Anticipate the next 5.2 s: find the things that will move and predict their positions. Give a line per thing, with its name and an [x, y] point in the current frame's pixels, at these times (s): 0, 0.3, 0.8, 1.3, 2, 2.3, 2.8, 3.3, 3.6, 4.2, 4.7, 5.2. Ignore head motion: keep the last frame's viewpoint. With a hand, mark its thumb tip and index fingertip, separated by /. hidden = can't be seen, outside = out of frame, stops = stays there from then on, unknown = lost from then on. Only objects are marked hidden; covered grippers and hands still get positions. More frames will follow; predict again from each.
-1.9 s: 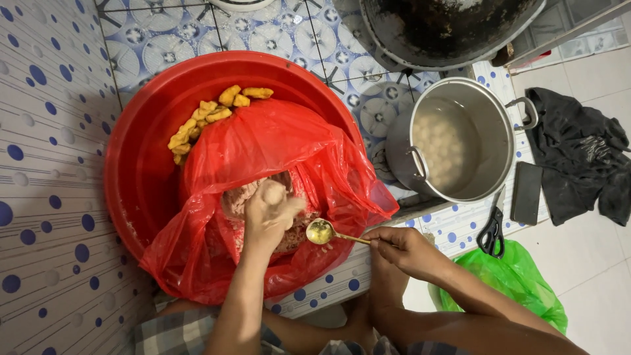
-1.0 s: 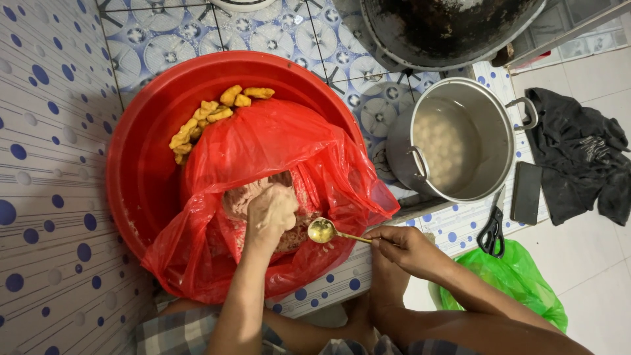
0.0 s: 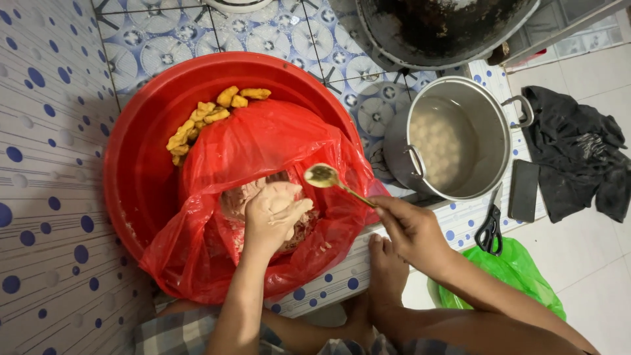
gold metal spoon: [339, 184] [310, 190] [311, 203] [405, 166] [465, 157] [358, 207] [336, 227] [480, 133] [582, 180] [524, 184] [548, 146] [367, 238]
handful of pink meat paste: [281, 202] [284, 213] [283, 214] [272, 205] [271, 202] [274, 206] [296, 207] [269, 203] [261, 211] [260, 217] [257, 214] [263, 218]
small pale meatball: hidden [283, 206] [290, 205] [389, 157] hidden hidden hidden hidden hidden hidden hidden hidden
left hand: [305, 205]/[294, 192] [310, 203]/[296, 207] [301, 205]/[293, 209] [288, 202]/[281, 208] [292, 194]/[276, 209] [283, 183]/[275, 195] [339, 215]/[332, 203] [284, 193]/[280, 188] [281, 202]/[270, 199] [275, 210]/[270, 205] [264, 217]/[268, 210] [281, 213]/[274, 208]
right hand: [382, 213]/[370, 201] [361, 219]/[344, 204] [351, 226]/[336, 218] [436, 193]/[429, 187] [480, 188]/[474, 178] [405, 228]/[390, 219] [360, 229]/[349, 232] [489, 176]/[479, 177] [566, 202]/[555, 203] [519, 205]/[514, 209] [535, 183]/[517, 170] [395, 252]/[393, 254]

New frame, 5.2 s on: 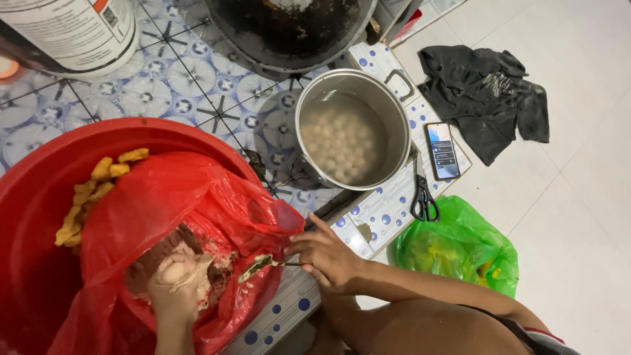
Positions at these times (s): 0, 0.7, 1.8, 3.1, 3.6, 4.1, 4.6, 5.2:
gold metal spoon: [272, 263] [275, 246] [179, 258] [362, 149] [306, 177] [251, 266] [242, 268] [259, 246]
handful of pink meat paste: [181, 276] [180, 267] [194, 272] [199, 256] [182, 260] [209, 260] [171, 266] [182, 260]
small pale meatball: hidden hidden [189, 264] [350, 148] hidden hidden hidden hidden
left hand: [202, 263]/[191, 262] [201, 254]/[195, 248] [211, 247]/[207, 264] [219, 244]/[212, 254] [201, 240]/[188, 258] [238, 255]/[237, 245] [168, 246]/[160, 238] [198, 247]/[197, 242]
right hand: [302, 268]/[305, 268] [300, 258]/[297, 256] [224, 268]/[209, 261] [383, 167]/[380, 161] [339, 193]/[336, 192] [273, 261]/[268, 265] [283, 266]/[273, 267] [297, 248]/[290, 249]

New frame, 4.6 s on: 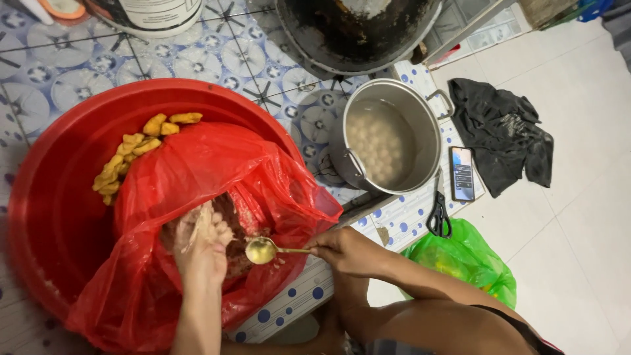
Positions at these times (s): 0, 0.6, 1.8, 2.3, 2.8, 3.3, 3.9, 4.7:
gold metal spoon: [277, 249] [290, 233] [291, 232] [294, 216] [262, 217] [256, 233] [403, 144] [412, 165]
handful of pink meat paste: [205, 235] [220, 230] [229, 233] [227, 235] [232, 243] [237, 244] [233, 237] [221, 233]
small pale meatball: hidden hidden hidden hidden [230, 236] [238, 234] [389, 130] hidden
left hand: [207, 214]/[199, 206] [239, 221]/[236, 216] [255, 231]/[247, 224] [256, 233]/[248, 234] [259, 237]/[243, 232] [257, 236]/[253, 237] [247, 229]/[245, 235] [243, 226]/[232, 238]
right hand: [318, 254]/[307, 254] [328, 242]/[320, 241] [328, 243]/[320, 242] [333, 233]/[323, 229] [309, 236]/[296, 226] [296, 245]/[282, 239] [422, 171]/[417, 166] [427, 179]/[424, 177]

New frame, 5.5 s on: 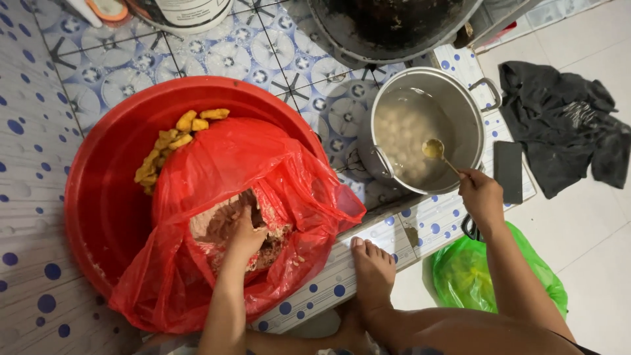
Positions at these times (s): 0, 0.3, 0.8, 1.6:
handful of pink meat paste: [247, 230] [238, 228] [253, 232] [222, 227]
left hand: [265, 229]/[253, 212] [254, 225]/[251, 216] [266, 231]/[266, 219] [246, 233]/[238, 226]

